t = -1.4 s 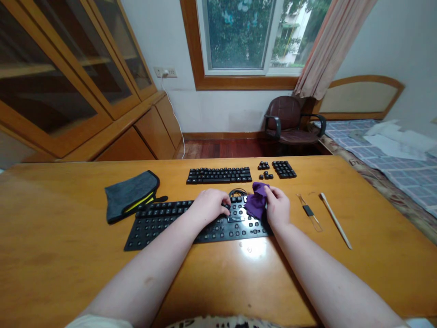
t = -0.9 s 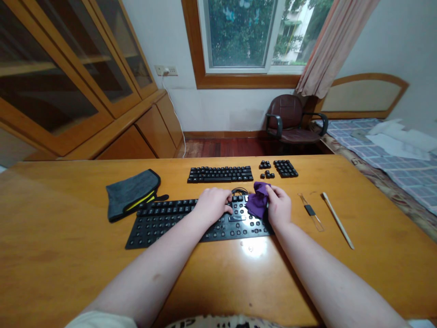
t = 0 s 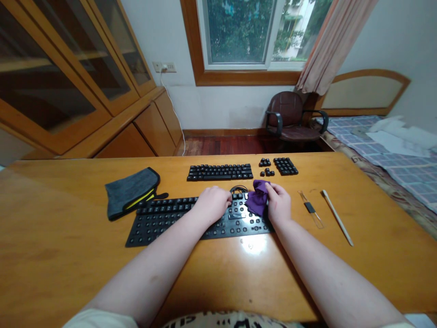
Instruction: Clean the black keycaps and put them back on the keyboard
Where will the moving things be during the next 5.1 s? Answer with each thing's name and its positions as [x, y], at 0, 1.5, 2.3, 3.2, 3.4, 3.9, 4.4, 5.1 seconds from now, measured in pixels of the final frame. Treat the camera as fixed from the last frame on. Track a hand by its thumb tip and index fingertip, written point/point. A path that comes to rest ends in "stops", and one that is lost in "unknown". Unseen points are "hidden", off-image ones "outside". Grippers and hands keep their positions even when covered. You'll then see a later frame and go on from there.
purple cloth: [257, 199] [257, 198] [257, 198] [256, 198] [256, 198] [256, 198] [250, 198] [249, 204]
black keycap: [262, 160] [262, 160] [262, 160] [263, 158] [263, 158] [262, 155] [245, 191] [247, 195]
left hand: [230, 203]/[229, 203] [230, 205]/[229, 204] [238, 206]/[231, 206] [261, 160]/[265, 157] [262, 161]/[264, 158] [259, 158]/[260, 156] [244, 195]/[244, 187] [245, 198]/[246, 195]
right hand: [267, 184]/[263, 186] [266, 184]/[263, 186] [265, 184]/[261, 187] [264, 185]/[259, 187] [264, 184]/[259, 187] [264, 185]/[258, 186] [254, 195]/[247, 190] [250, 198]/[248, 195]

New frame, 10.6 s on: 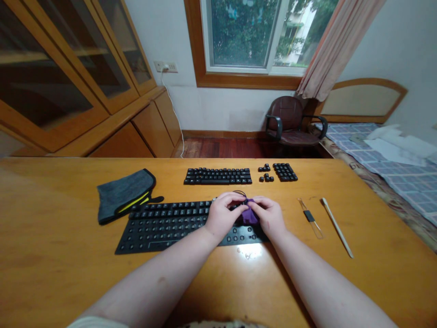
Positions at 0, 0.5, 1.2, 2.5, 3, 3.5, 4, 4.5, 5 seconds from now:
purple cloth: [250, 213] [258, 204] stops
black keycap: [246, 202] [241, 194] [237, 202] stops
left hand: [247, 207]/[245, 201] [240, 195]/[240, 190] [234, 212]/[239, 207] [236, 209]/[238, 208] [235, 208]/[235, 208] [234, 208]/[233, 210] [236, 215]/[231, 217] [236, 212]/[233, 214] [260, 163]/[261, 164]
right hand: [249, 204]/[248, 204] [266, 193]/[263, 193] [264, 193]/[262, 193] [263, 193]/[260, 194] [263, 193]/[260, 194] [263, 194]/[260, 194] [262, 194]/[260, 194] stops

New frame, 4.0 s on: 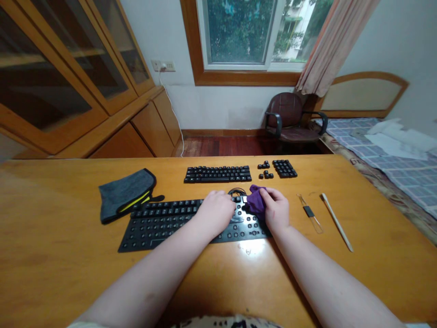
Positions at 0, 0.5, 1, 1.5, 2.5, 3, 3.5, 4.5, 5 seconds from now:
purple cloth: [255, 200] [255, 201] [254, 201] [255, 199] [254, 200] [246, 205] [245, 208] [243, 211] [247, 212]
black keycap: [266, 162] [266, 162] [266, 162] [267, 158] [251, 180] [243, 194] [245, 197] stops
left hand: [236, 212]/[231, 214] [236, 209]/[233, 211] [260, 160]/[260, 161] [264, 162]/[268, 162] [250, 185]/[251, 180] [242, 199]/[240, 192] [243, 199]/[241, 196] [244, 203]/[243, 199] [246, 203]/[244, 196]
right hand: [261, 190]/[259, 191] [261, 190]/[259, 191] [259, 192]/[257, 193] [260, 191]/[258, 193] [259, 192]/[257, 192] [253, 199]/[247, 195] [248, 202]/[246, 194] [247, 205]/[245, 198] [250, 202]/[246, 200]

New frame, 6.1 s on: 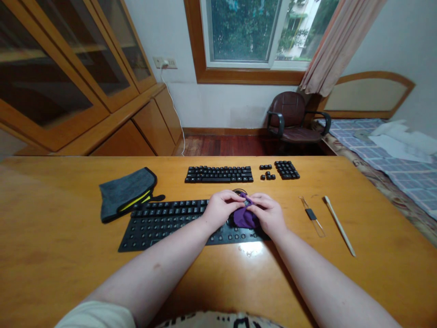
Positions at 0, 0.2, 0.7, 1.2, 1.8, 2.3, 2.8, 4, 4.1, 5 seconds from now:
purple cloth: [245, 214] [248, 215] [245, 215] [248, 213] [248, 213] [249, 214] [250, 215] [260, 203] stops
left hand: [244, 205]/[244, 203] [245, 205]/[244, 203] [245, 205]/[244, 203] [246, 205]/[245, 195] [243, 207]/[247, 200] [244, 207]/[247, 201] [244, 207]/[247, 201] [241, 198]/[243, 192] [241, 198]/[243, 192] [242, 204]/[246, 200]
right hand: [247, 207]/[246, 200] [249, 205]/[247, 202] [247, 208]/[245, 200] [251, 202]/[248, 201] [248, 206]/[245, 201] [249, 203]/[246, 203] [249, 203]/[246, 204] [271, 191]/[264, 191] stops

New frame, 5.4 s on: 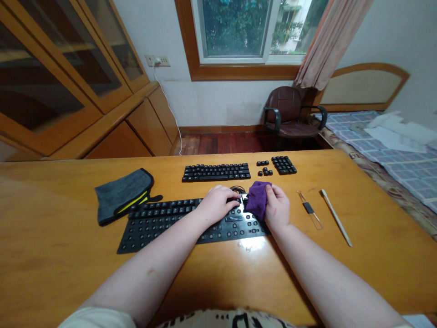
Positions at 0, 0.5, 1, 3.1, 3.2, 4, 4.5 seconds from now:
left hand: [239, 203]/[242, 198] [239, 205]/[239, 203] [238, 204]/[238, 205] [237, 205]/[237, 203] [241, 202]/[240, 199] [272, 156]/[270, 156] [271, 161]/[274, 157]

